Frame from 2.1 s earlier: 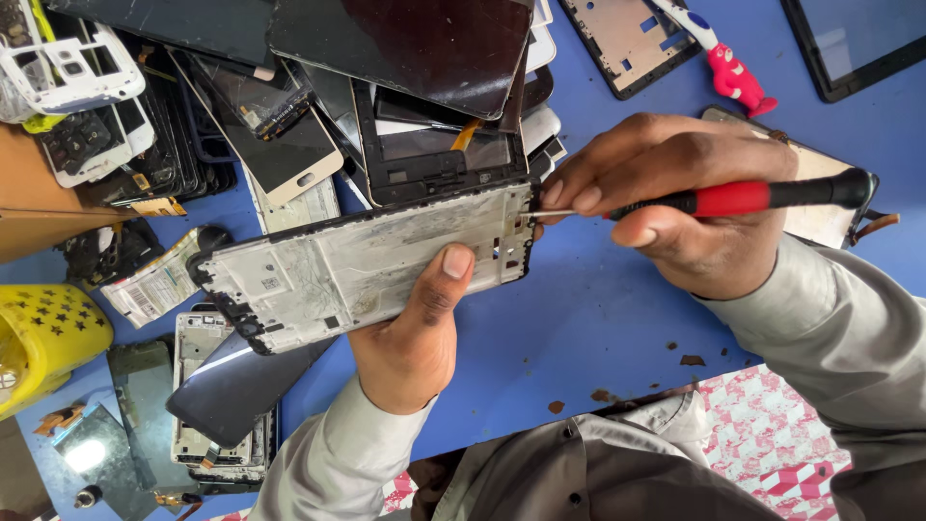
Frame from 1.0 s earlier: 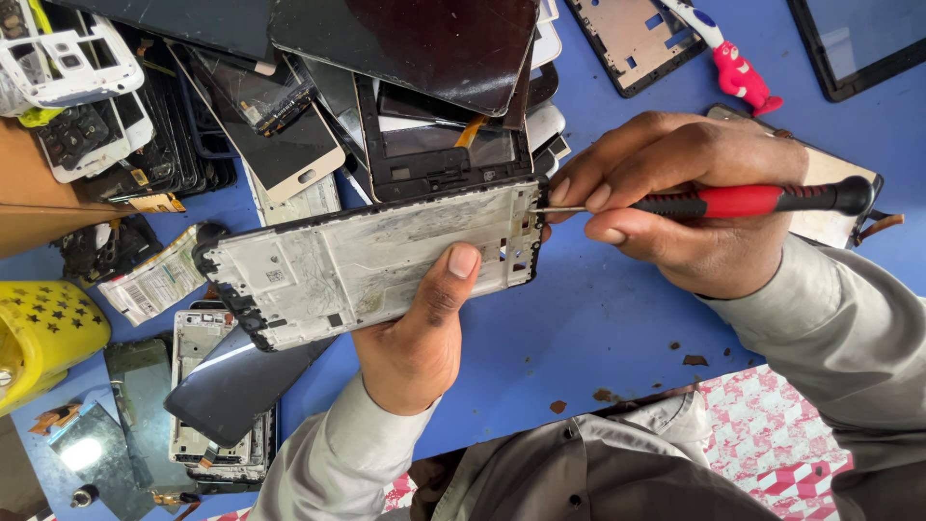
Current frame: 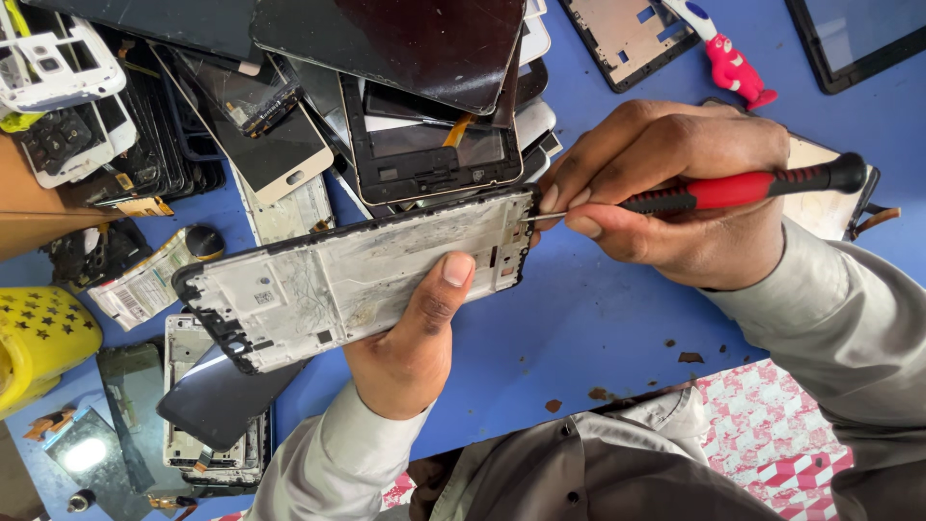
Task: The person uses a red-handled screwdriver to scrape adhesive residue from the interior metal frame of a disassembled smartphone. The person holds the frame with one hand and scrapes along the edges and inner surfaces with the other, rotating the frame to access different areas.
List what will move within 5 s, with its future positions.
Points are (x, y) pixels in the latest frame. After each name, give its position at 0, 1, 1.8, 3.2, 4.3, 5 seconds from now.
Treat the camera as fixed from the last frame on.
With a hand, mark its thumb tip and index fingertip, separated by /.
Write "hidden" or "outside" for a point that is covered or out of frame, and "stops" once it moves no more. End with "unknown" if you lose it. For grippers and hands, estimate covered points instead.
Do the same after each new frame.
silver smartphone frame with black edges: (362, 275) (365, 265) (362, 266) (368, 270) (393, 293) (363, 275)
red and black screwdriver: (721, 192) (721, 192) (719, 188) (735, 203) (670, 213) (728, 104)
left hand: (458, 269)/(450, 244) (460, 260)/(438, 219) (461, 268)/(441, 225) (466, 260)/(452, 226) (484, 279)/(480, 249) (442, 277)/(407, 230)
right hand: (573, 223)/(598, 206) (567, 221)/(604, 211) (580, 232)/(607, 219) (646, 255)/(600, 211) (578, 218)/(649, 228) (640, 154)/outside

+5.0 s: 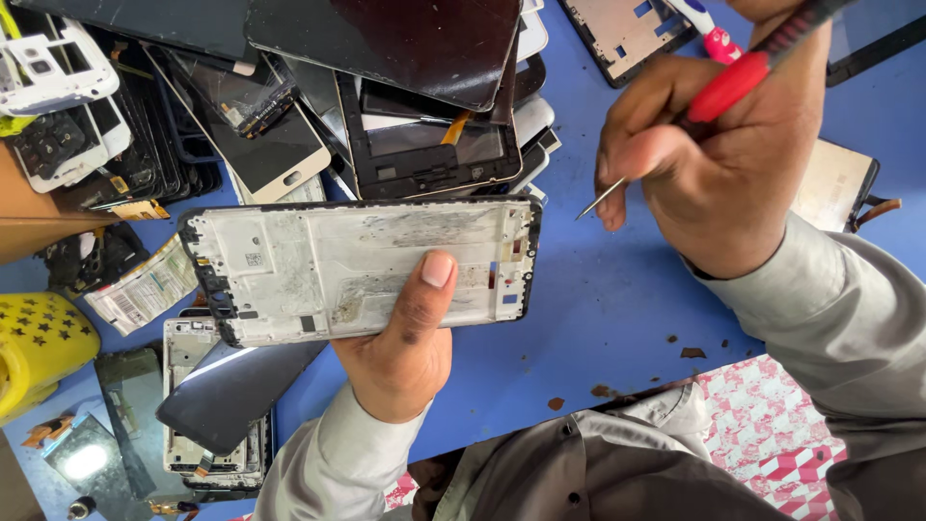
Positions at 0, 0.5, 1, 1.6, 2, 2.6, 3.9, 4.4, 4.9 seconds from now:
silver smartphone frame with black edges: (362, 269) (368, 286) (371, 266) (367, 270) (351, 154) (361, 155) (358, 228) (356, 222) (355, 212)
red and black screwdriver: (726, 90) (730, 128) (732, 137) (737, 200) (713, 219) (697, 210) (668, 216) (656, 210) (654, 215)
left hand: (441, 271)/(406, 224) (462, 272)/(451, 237) (454, 255)/(434, 209) (460, 259)/(441, 209) (474, 247)/(499, 231) (481, 254)/(509, 237) (469, 230)/(475, 182) (460, 231)/(464, 192) (458, 229)/(459, 191)
right hand: (639, 141)/outside (835, 124)/(676, 102) (734, 194)/(679, 120) (580, 251)/(615, 192) (596, 303)/(580, 226) (619, 309)/(579, 239) (528, 258)/(547, 210) (523, 254)/(542, 219) (520, 258)/(535, 224)

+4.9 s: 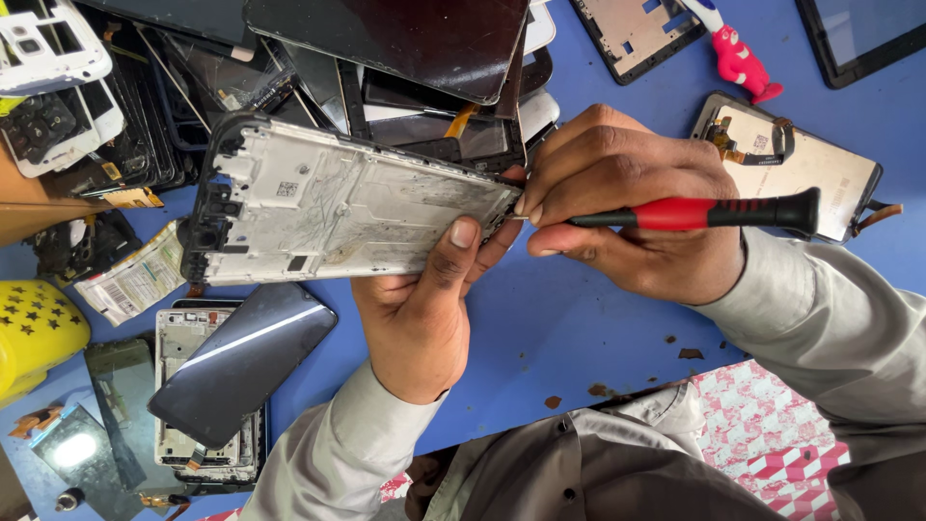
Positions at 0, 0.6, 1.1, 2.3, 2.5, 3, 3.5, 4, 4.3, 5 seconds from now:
silver smartphone frame with black edges: (359, 205) (357, 203) (354, 198) (354, 200) (332, 246) (356, 282) (555, 213) (552, 280) (541, 292) (459, 269)
red and black screwdriver: (667, 214) (667, 218) (666, 225) (702, 126) (734, 164) (623, 210) (754, 103) (639, 214) (615, 222) (603, 304)
left hand: (464, 225)/(465, 186) (468, 223)/(468, 180) (462, 226)/(466, 186) (470, 232)/(480, 195) (458, 233)/(446, 173) (492, 289)/(479, 208) (529, 412)/(452, 155) (470, 318)/(542, 166) (441, 269)/(556, 163) (353, 251)/(484, 176)
right hand: (528, 255)/(545, 222) (528, 266)/(543, 224) (528, 273)/(541, 230) (642, 203)/(656, 71) (687, 193)/(676, 106) (589, 270)/(566, 211) (720, 110)/(685, 90) (580, 212)/(585, 204) (535, 220)/(546, 207) (542, 301)/(558, 247)

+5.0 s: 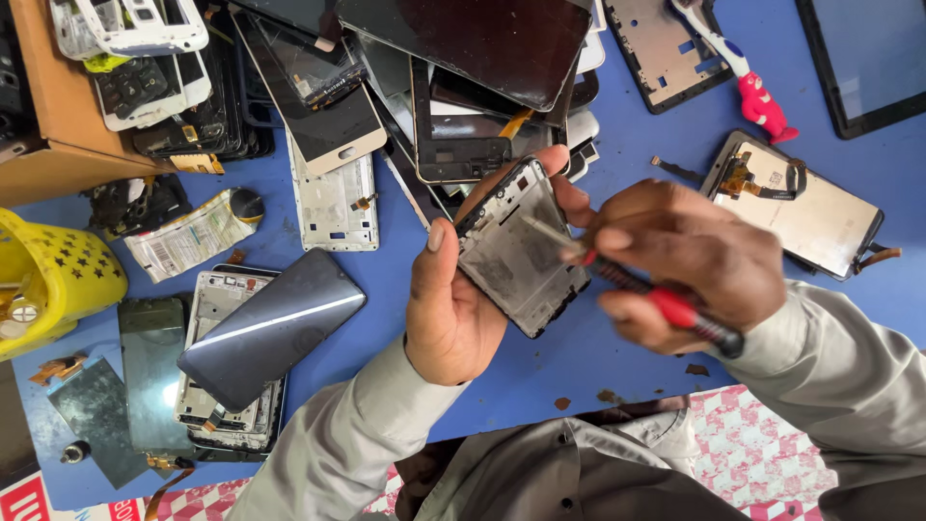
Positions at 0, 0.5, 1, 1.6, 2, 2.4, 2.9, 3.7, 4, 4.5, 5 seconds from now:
silver smartphone frame with black edges: (518, 250) (521, 255) (528, 259) (532, 267) (544, 262) (550, 258) (552, 254) (548, 260) (543, 262) stops
red and black screwdriver: (651, 294) (607, 331) (605, 341) (607, 337) (609, 337) (612, 336) stops
left hand: (431, 220)/(545, 171) (434, 234)/(558, 188) (448, 239)/(557, 156) (456, 243)/(567, 171) (473, 239)/(568, 169) (486, 247)/(564, 171) (485, 241)/(558, 173) (456, 246)/(558, 169) (463, 241)/(560, 173) (477, 239)/(556, 177) (468, 240)/(552, 178)
right hand: (593, 287)/(613, 240) (549, 310)/(560, 291) (552, 321)/(566, 301) (548, 307)/(565, 297) (551, 304)/(573, 295) (556, 295)/(576, 293) (564, 291)/(577, 288) (548, 305)/(573, 285) (548, 302)/(574, 285) (548, 306)/(571, 289) (559, 306)/(572, 295)

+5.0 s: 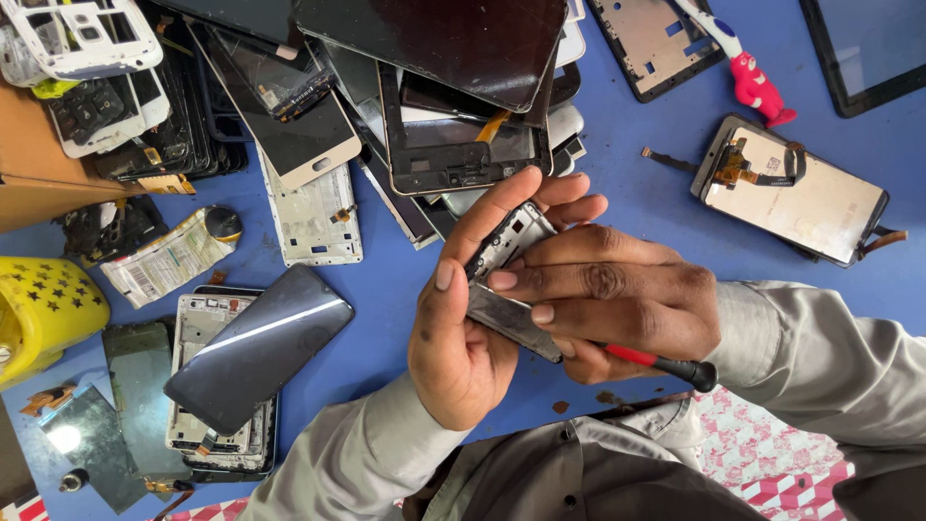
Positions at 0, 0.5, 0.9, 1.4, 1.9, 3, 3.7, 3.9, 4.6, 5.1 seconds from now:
silver smartphone frame with black edges: (518, 282) (526, 279) (539, 276) (536, 277) (540, 280) (545, 284) (548, 284) (549, 287) stops
red and black screwdriver: (600, 344) (602, 352) (617, 354) (615, 362) (617, 357) (614, 359) (619, 354) (616, 357) (617, 352) (635, 345)
left hand: (436, 263)/(528, 186) (456, 275)/(537, 186) (471, 275)/(545, 189) (461, 281)/(541, 191) (464, 283)/(545, 197) (476, 277)/(542, 190) (475, 279)/(542, 191) (473, 282)/(541, 193) (484, 280)/(549, 198) (466, 283)/(541, 201)
right hand: (545, 319)/(556, 310) (551, 317)/(564, 310) (570, 302)/(569, 307) (552, 318)/(564, 319) (555, 315)/(573, 316) (566, 305)/(568, 314) (570, 302)/(573, 307) (560, 316)/(572, 317) (574, 300)/(572, 305) (577, 319)/(589, 309)

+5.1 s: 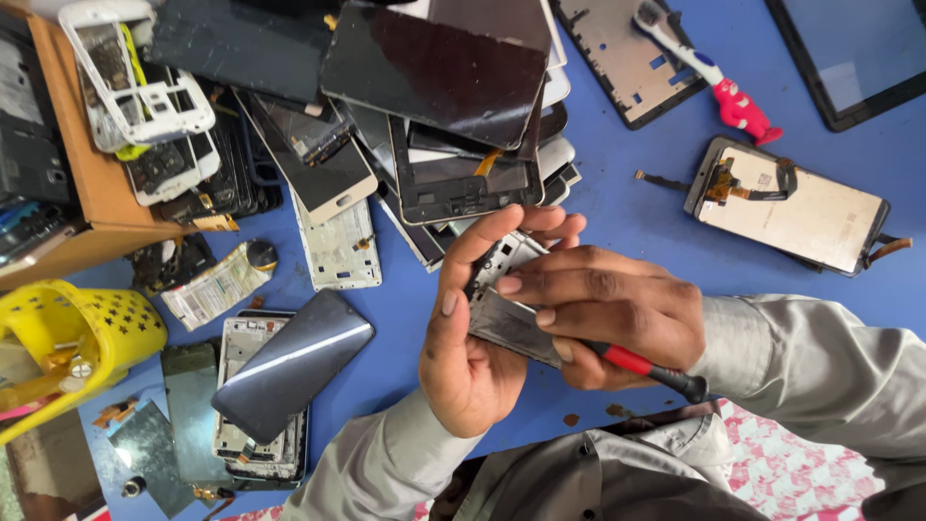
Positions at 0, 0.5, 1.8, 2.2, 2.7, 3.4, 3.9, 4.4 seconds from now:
red and black screwdriver: (602, 349) (577, 362) (602, 355) (588, 366) (591, 364) (596, 361) (601, 362) (602, 356)
left hand: (447, 295)/(513, 224) (438, 298)/(512, 240) (451, 298)/(511, 235) (453, 303)/(512, 242) (458, 288)/(519, 220) (462, 287)/(521, 221) (461, 283)/(521, 220) (463, 278)/(519, 218)
right hand: (551, 327)/(559, 317) (531, 334)/(533, 323) (550, 329)/(557, 318) (536, 342)/(545, 331) (548, 314)/(543, 320) (552, 310)/(548, 319) (556, 313)/(552, 320) (563, 309)/(557, 317)

